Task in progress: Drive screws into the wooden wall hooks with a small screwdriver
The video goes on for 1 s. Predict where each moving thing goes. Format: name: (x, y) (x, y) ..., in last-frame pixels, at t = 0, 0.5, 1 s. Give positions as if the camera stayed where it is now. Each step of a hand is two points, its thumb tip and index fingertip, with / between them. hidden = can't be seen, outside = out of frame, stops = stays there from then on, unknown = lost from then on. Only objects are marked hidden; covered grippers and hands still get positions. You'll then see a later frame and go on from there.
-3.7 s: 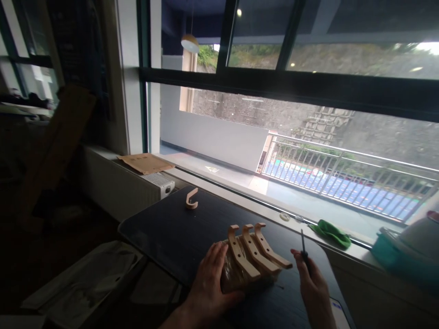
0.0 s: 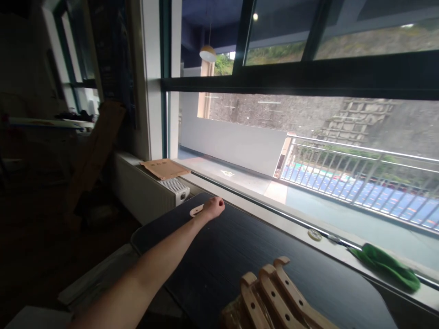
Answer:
loose wooden wall hook: (198, 210) (208, 212) (208, 212)
wrapped block with three wooden hooks: (274, 305) outside outside
small metal screw: hidden (251, 267) (241, 289)
left hand: (227, 205)/(226, 204) (249, 263)/(246, 259) (239, 285)/(237, 280)

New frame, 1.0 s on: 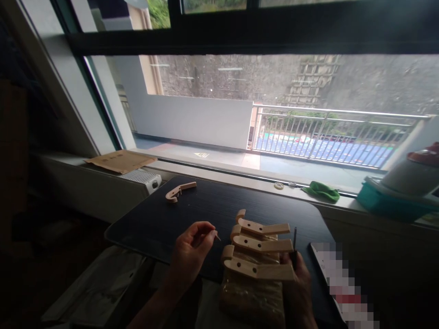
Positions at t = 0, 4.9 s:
wrapped block with three wooden hooks: (255, 261) (279, 306)

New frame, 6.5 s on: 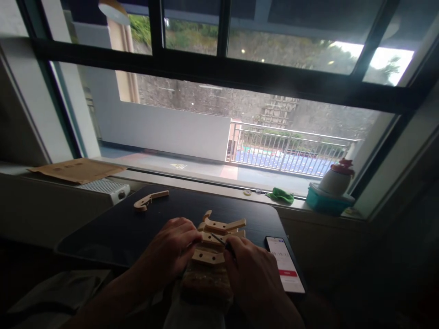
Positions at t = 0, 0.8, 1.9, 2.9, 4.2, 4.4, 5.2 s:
small black screwdriver: (226, 245) (231, 245) (218, 252) (210, 240) (198, 237) stops
left hand: (194, 243)/(201, 245) (201, 249)/(203, 256) (199, 254)/(215, 244) (201, 254)/(212, 250) (197, 259)/(205, 245) (198, 258)/(201, 254) (198, 258)/(199, 257)
right hand: (231, 251)/(225, 254) (233, 246)/(227, 247) (221, 255)/(210, 257) (213, 242)/(205, 244) (200, 233)/(199, 233) (198, 232)/(201, 232) (201, 235)/(202, 236)

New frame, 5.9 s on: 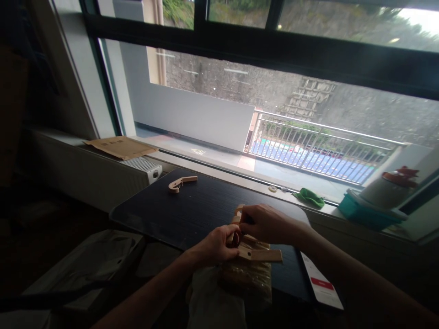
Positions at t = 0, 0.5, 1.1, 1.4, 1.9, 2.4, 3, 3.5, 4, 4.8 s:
small black screwdriver: (244, 230) (244, 232) (249, 221) (251, 219) (248, 221) (249, 221) (249, 222) (248, 224) stops
left hand: (238, 254)/(244, 240) (231, 279)/(232, 221) (241, 244)/(243, 236) (242, 245)/(242, 240) stops
right hand: (242, 227)/(247, 229) (243, 227)/(247, 230) (247, 223)/(250, 225) (250, 223)/(254, 225) (249, 224)/(251, 226) (250, 227)/(253, 227) (252, 228)/(250, 228) (253, 226)/(253, 227) (255, 230)/(254, 229) (249, 228)/(253, 230)

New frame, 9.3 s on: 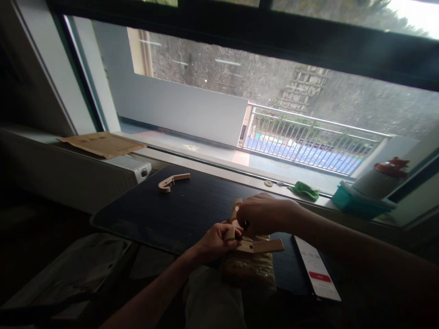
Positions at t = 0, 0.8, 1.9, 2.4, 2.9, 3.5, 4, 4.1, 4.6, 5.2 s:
right hand: (249, 234)/(248, 230) (248, 230)/(251, 230) (245, 230)/(249, 233) (254, 229)/(253, 229) (247, 224)/(251, 229) (245, 228)/(251, 232) stops

